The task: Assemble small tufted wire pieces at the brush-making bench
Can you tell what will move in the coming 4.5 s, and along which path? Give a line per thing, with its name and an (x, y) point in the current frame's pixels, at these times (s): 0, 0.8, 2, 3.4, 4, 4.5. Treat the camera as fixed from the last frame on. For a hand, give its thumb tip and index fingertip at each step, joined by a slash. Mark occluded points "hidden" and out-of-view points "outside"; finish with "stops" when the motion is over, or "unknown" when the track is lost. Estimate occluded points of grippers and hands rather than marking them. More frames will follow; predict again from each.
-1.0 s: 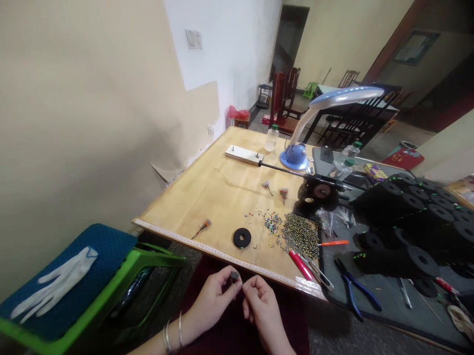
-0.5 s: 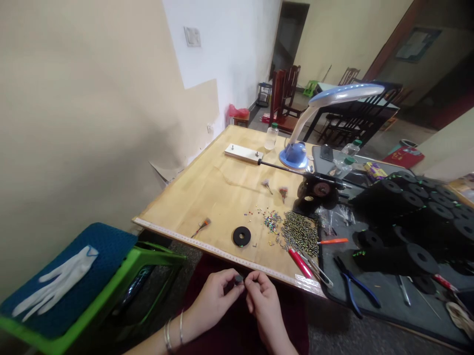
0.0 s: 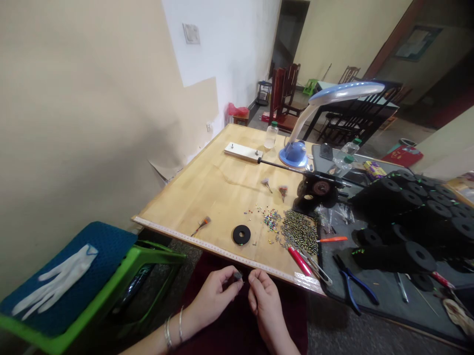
gray tufted piece with white stem: (237, 277) (233, 267) (229, 267) (207, 203) stops
orange tufted piece with thin stem: (202, 225) (202, 225) (202, 225) (202, 221) (212, 242) (236, 266)
left hand: (243, 282)/(240, 289) (238, 268)/(242, 276) (241, 271)/(235, 281) (204, 226)/(206, 221) (218, 247)/(217, 238) (243, 270)/(242, 269)
right hand: (251, 271)/(249, 281) (239, 284)/(245, 292) (246, 280)/(244, 268) (249, 268)/(251, 277) (250, 267)/(250, 275) (244, 265)/(243, 272)

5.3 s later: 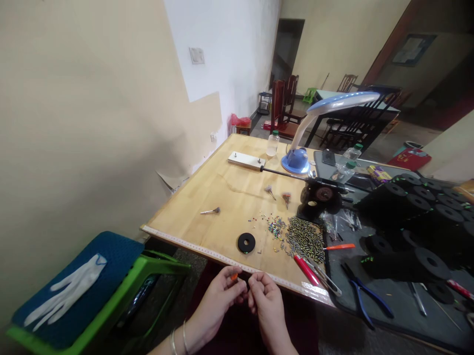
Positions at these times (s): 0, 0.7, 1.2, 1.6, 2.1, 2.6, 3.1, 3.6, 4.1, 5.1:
orange tufted piece with thin stem: (234, 278) (228, 284) (230, 287) (234, 292) (232, 293) (232, 292) (232, 291) (231, 288) (224, 269) (227, 274)
left hand: (247, 282)/(242, 274) (242, 284)/(239, 290) (241, 284)/(241, 290) (243, 289)/(243, 296) (243, 295)/(243, 298) (241, 291)/(242, 296) (241, 291)/(242, 297) (244, 290)/(245, 296) (237, 275)/(239, 271) (246, 279)/(242, 287)
right hand: (250, 276)/(250, 286) (246, 289)/(247, 304) (245, 288)/(247, 302) (249, 284)/(247, 293) (255, 279)/(255, 291) (255, 280)/(253, 292) (256, 279)/(252, 291) (253, 279)/(251, 293) (246, 296)/(249, 305) (251, 290)/(250, 301)

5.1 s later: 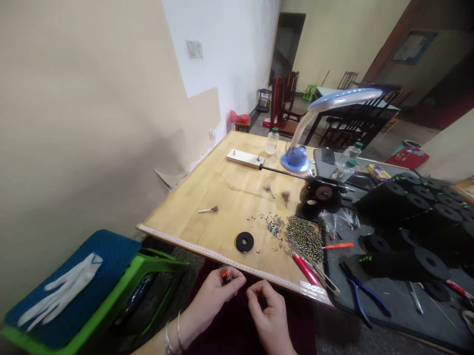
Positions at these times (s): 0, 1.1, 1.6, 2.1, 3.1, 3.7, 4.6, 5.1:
gray tufted piece with white stem: (210, 209) (210, 209) (210, 209) (213, 208) (244, 293) (242, 291) (235, 283) (235, 282)
orange tufted piece with thin stem: (225, 274) (219, 242) (216, 237) (213, 232) stops
left hand: (244, 279)/(241, 287) (216, 243)/(222, 239) (217, 224)/(221, 218) (210, 208)/(213, 210) (251, 291)/(244, 298) (251, 292)/(246, 295) (246, 285)/(240, 293) (246, 284)/(239, 292)
right hand: (249, 290)/(248, 301) (253, 277)/(255, 286) (264, 276)/(261, 284) unknown

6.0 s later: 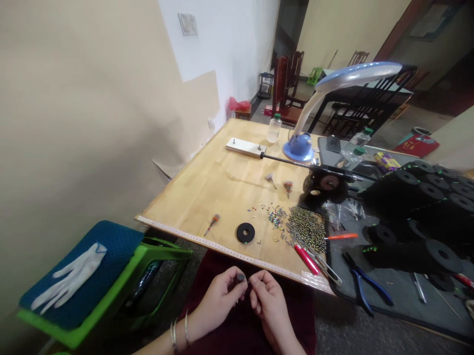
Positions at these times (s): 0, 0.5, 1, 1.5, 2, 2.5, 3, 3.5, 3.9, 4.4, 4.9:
gray tufted piece with white stem: (240, 279) (239, 280) (236, 271) (236, 269) (222, 254) (231, 272) (235, 273) (237, 276) (241, 282) (242, 281) (238, 272)
left hand: (249, 281)/(244, 288) (249, 283)/(244, 290) (244, 273)/(247, 277) (243, 268)/(247, 275) (230, 254)/(234, 259) (246, 277)/(243, 281) (249, 275)/(246, 286) (247, 275)/(245, 276) (253, 281)/(245, 287) (253, 280)/(247, 287) (249, 273)/(241, 281)
right hand: (252, 273)/(252, 285) (253, 273)/(254, 286) (246, 287)/(250, 295) (247, 288)/(250, 296) (256, 294)/(257, 299) (250, 288)/(251, 298) (246, 281)/(244, 281) (250, 276)/(252, 286) (250, 274)/(251, 284) (252, 274)/(252, 284) (247, 281)/(249, 293)

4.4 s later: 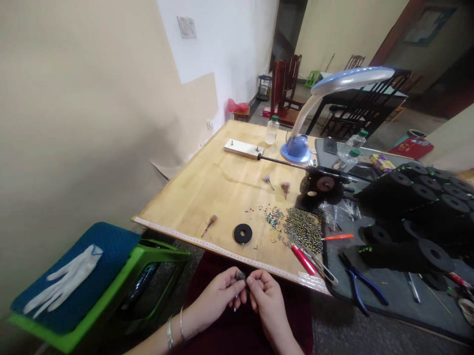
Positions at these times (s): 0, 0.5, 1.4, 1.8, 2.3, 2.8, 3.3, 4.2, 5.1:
gray tufted piece with white stem: (239, 282) (235, 273) (236, 273) (239, 278) (239, 281) (238, 283) (233, 274) (183, 207) (183, 212)
left hand: (250, 281)/(244, 288) (245, 274)/(238, 282) (243, 275)/(239, 283) (245, 281)/(242, 290) (245, 285)/(242, 292) (242, 289)/(241, 292) (242, 276)/(243, 282) (186, 210)/(189, 209) (250, 265)/(244, 271)
right hand: (248, 274)/(248, 284) (244, 282)/(246, 294) (243, 281)/(245, 294) (246, 277)/(246, 286) (252, 274)/(252, 286) (254, 274)/(253, 285) (241, 288)/(245, 299) (252, 278)/(253, 288) (255, 279)/(250, 284)

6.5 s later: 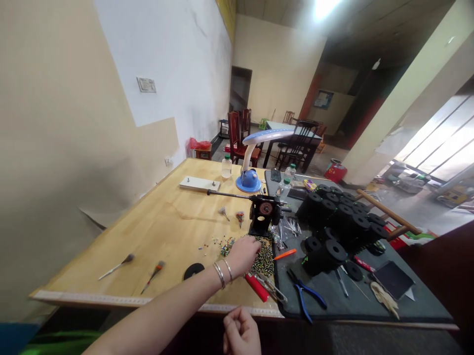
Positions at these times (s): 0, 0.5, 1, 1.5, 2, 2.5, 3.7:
left hand: (255, 254)/(258, 256) (254, 248)/(258, 251) (216, 282)/(214, 287) (198, 308)/(200, 309) (199, 310)/(201, 308) (200, 311)/(201, 309) (197, 317)/(200, 311)
right hand: (227, 314)/(225, 326) (232, 313)/(229, 324) (226, 310)/(225, 324) (200, 323)/(203, 338) (195, 327)/(199, 341) (196, 327)/(198, 339) (200, 314)/(200, 329)

